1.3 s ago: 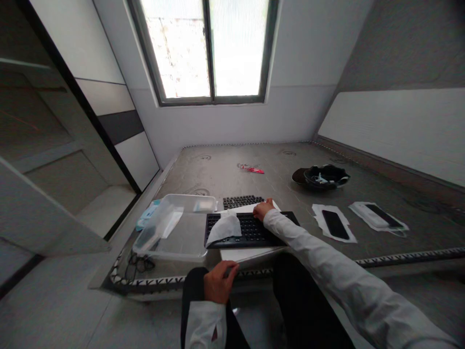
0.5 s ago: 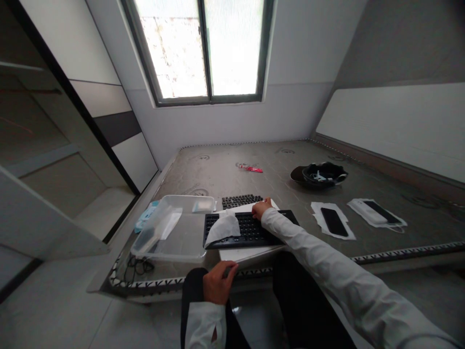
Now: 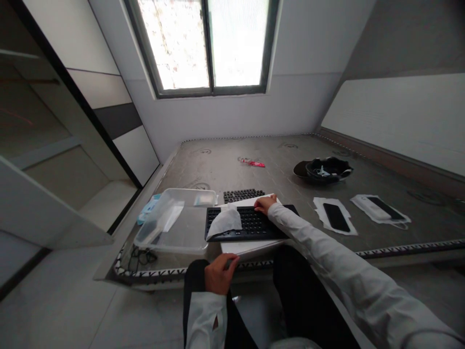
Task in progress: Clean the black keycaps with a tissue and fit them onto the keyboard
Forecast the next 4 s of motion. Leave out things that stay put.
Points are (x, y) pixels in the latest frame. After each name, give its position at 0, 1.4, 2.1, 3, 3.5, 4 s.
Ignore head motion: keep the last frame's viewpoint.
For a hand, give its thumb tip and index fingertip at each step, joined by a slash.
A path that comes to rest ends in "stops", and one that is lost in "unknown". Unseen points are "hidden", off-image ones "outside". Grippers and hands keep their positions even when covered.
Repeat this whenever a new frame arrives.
left hand: (236, 258)/(238, 259) (237, 258)/(238, 259) (237, 258)/(238, 258) (239, 258)/(239, 258) (237, 260)/(237, 260) (228, 263)/(234, 250)
right hand: (256, 209)/(257, 207) (257, 211)/(254, 208) (257, 210)/(254, 207) (257, 214)/(252, 210) (274, 266)/(263, 256) (308, 277)/(308, 279)

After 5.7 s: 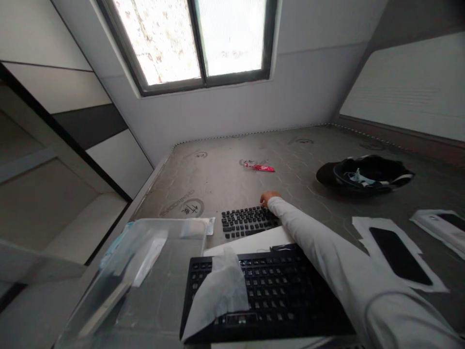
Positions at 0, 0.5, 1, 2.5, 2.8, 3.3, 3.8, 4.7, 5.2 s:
white tissue: (220, 289) (220, 289) (220, 289) (216, 298) outside outside outside outside outside
black keycap: hidden hidden (244, 214) hidden hidden hidden hidden hidden outside

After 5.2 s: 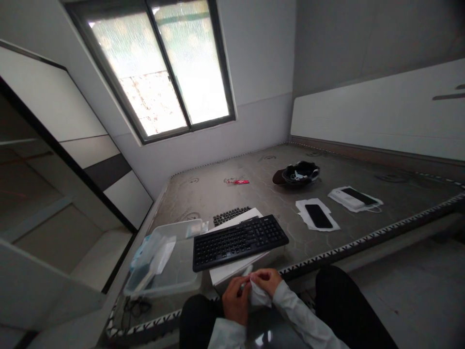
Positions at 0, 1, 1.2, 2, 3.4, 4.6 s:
black keycap: (243, 285) (241, 289) (241, 288) (249, 276) hidden hidden

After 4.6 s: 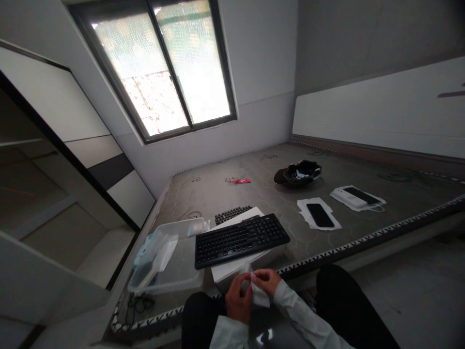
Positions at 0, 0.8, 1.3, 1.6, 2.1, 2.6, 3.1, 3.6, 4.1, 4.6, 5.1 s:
white tissue: (256, 289) (258, 293) (258, 305) (252, 309) (257, 310) (249, 298) (249, 291) (248, 289) (250, 297) (249, 296) (247, 288)
black keycap: hidden (245, 287) (246, 300) hidden hidden hidden hidden (243, 290) stops
left hand: (250, 282)/(250, 277) (251, 283)/(253, 279) (253, 299)/(252, 293) (246, 311)/(246, 303) (248, 302)/(248, 297) (239, 293)/(241, 290) (242, 295)/(241, 289) (244, 290)/(239, 291) (244, 291)/(243, 296) (242, 292)/(241, 297) (243, 290)/(245, 293)
right hand: (251, 277)/(247, 278) (251, 273)/(256, 281) (250, 281)/(252, 289) (245, 300)/(243, 299) (248, 296)/(247, 299) (243, 286)/(245, 288) (245, 284)/(244, 288) (246, 289)/(240, 283) (246, 290)/(241, 289) (243, 295)/(242, 291) (244, 291)/(244, 289)

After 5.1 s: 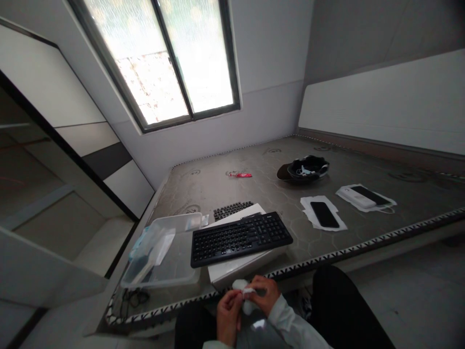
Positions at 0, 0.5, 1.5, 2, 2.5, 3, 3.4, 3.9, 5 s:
white tissue: (246, 294) (249, 302) (249, 304) (248, 297) (249, 294) (250, 287) (218, 260) (213, 253) (213, 253)
black keycap: (242, 293) hidden hidden hidden hidden (232, 293) (222, 298) (219, 297) (242, 286)
left hand: (242, 296)/(243, 297) (244, 297)/(241, 291) (248, 304)/(244, 298) (246, 302)/(244, 298) (244, 304)/(245, 297) (233, 299)/(231, 294) (224, 304)/(221, 297) (220, 304)/(217, 296) (240, 294)/(242, 288)
right hand: (243, 297)/(243, 293) (244, 291)/(242, 291) (244, 296)/(241, 301) (244, 296)/(243, 294) (245, 297)/(245, 291) (249, 280)/(250, 280) (215, 250)/(217, 249) (237, 267)/(234, 263) (242, 292)/(243, 288)

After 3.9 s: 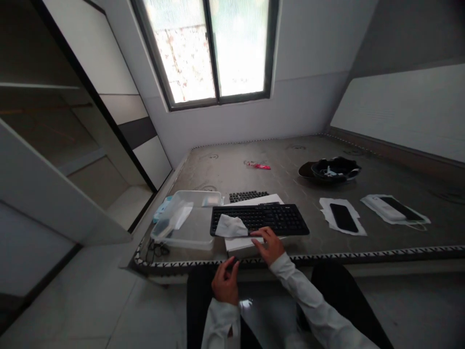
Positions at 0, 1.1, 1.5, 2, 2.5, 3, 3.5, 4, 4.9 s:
black keycap: (236, 260) (256, 257) (260, 247) (253, 208) (252, 208) (252, 208) hidden hidden hidden
left hand: (238, 264)/(234, 259) (254, 262)/(256, 259) (254, 259)/(258, 256) (248, 256)/(253, 255) (248, 257)/(252, 255) (249, 256)/(253, 255) (252, 256)/(256, 255) (248, 255)/(252, 256) (235, 211)/(241, 211)
right hand: (254, 240)/(251, 236) (257, 261)/(256, 258) (263, 248)/(260, 245) (254, 208)/(253, 207) (253, 209)/(253, 207) (253, 210)/(254, 210) (251, 213)/(250, 210) (266, 218)/(261, 214) (266, 186)/(268, 187)

